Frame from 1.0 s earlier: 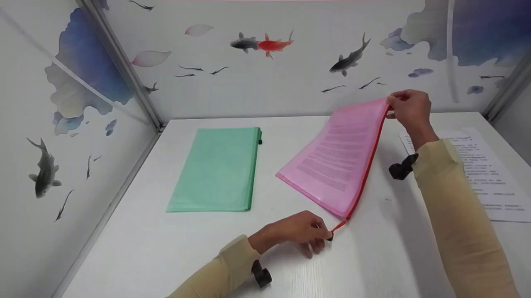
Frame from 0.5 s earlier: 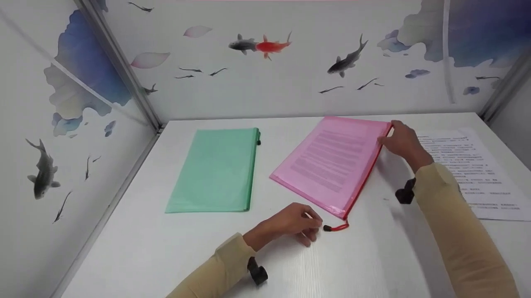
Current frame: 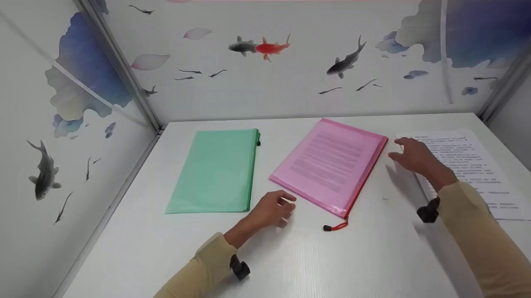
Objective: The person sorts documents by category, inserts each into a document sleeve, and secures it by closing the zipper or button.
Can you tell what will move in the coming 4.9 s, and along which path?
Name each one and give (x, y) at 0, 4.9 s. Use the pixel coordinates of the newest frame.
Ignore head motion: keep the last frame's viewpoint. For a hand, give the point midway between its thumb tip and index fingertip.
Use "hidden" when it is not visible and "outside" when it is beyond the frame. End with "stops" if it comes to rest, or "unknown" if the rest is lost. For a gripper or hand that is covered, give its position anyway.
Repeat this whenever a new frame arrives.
left hand: (299, 204) (241, 171)

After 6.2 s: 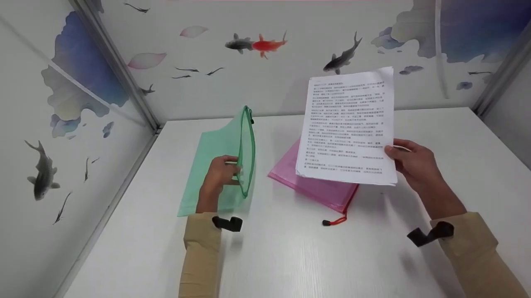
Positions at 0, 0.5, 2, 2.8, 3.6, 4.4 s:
green zipper document sleeve: (217, 161) (241, 154) (241, 156) (241, 158) (244, 161) (250, 163)
printed white paper document: (348, 127) (346, 127) (314, 143) (315, 146) (318, 150) (318, 156)
left hand: (243, 164) (269, 159) (270, 160) (274, 163) (283, 166) (289, 169)
right hand: (388, 144) (387, 144) (354, 148) (355, 148) (354, 146) (348, 147)

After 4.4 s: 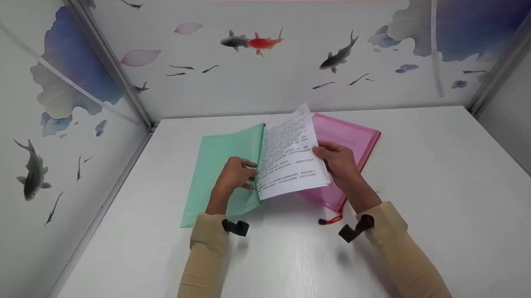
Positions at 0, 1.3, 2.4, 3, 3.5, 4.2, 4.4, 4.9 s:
printed white paper document: (289, 156) (281, 155) (277, 158) (277, 162) (278, 166) (272, 162) (272, 162) (266, 163)
right hand: (317, 145) (311, 151) (309, 157) (308, 158) (306, 163) (300, 158) (300, 158) (293, 162)

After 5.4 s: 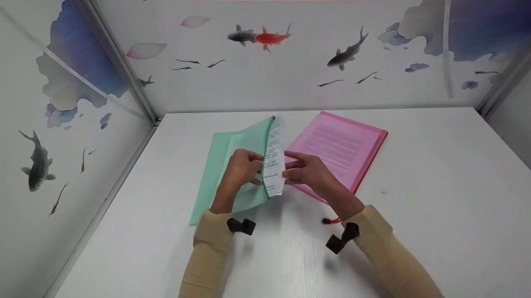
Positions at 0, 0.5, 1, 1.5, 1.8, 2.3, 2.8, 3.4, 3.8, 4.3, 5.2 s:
green zipper document sleeve: (234, 167) (234, 169) (237, 168) (239, 167) (240, 167) (240, 169) (240, 170) (239, 173) (241, 173) stops
printed white paper document: (261, 161) (252, 161) (246, 162) (242, 163) (241, 164) (240, 166) (240, 167) (239, 170) (241, 171) stops
left hand: (267, 162) (268, 162) (269, 163) (268, 162) (268, 165) (267, 169) (262, 173) (259, 179) (262, 183) (270, 193) (280, 197)
right hand: (288, 163) (280, 164) (274, 165) (271, 166) (271, 167) (272, 167) (279, 159) (288, 124) (287, 115) (290, 114) (287, 118)

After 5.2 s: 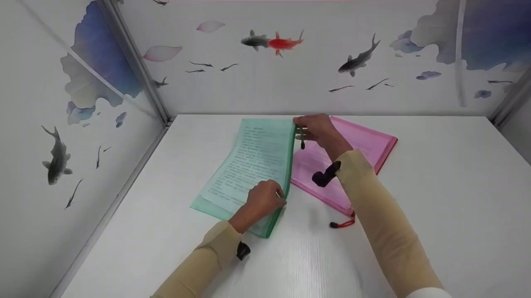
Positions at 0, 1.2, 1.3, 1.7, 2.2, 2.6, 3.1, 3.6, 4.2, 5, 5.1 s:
green zipper document sleeve: (254, 174) (256, 173) (256, 172) (256, 172) (258, 171) (260, 170) (262, 168) (264, 169) stops
printed white paper document: (253, 173) (255, 173) (255, 172) (255, 172) (258, 171) (259, 170) (260, 168) (263, 169) stops
left hand: (288, 199) (307, 146) (307, 145) (307, 143) (307, 145) (308, 149) (310, 158) (311, 161) (308, 168) (302, 184) (301, 185)
right hand: (297, 122) (298, 121) (298, 121) (299, 118) (303, 118) (305, 116) (306, 114) (308, 112) (308, 111) stops

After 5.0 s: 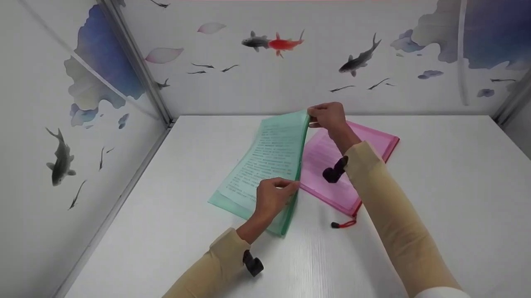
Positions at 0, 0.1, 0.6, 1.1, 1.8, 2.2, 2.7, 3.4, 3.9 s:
green zipper document sleeve: (268, 169) (268, 169) (269, 167) (269, 167) (269, 166) (269, 166) (270, 165) (274, 159) (274, 160)
printed white paper document: (267, 169) (267, 169) (268, 167) (268, 167) (269, 166) (269, 166) (269, 165) (273, 160) (273, 161)
left hand: (303, 184) (302, 186) (299, 197) (298, 207) (294, 221) (291, 229) (283, 240) (281, 246) (281, 247)
right hand: (313, 111) (313, 111) (314, 110) (314, 109) (315, 109) (316, 108) (316, 107) (319, 101) (319, 100)

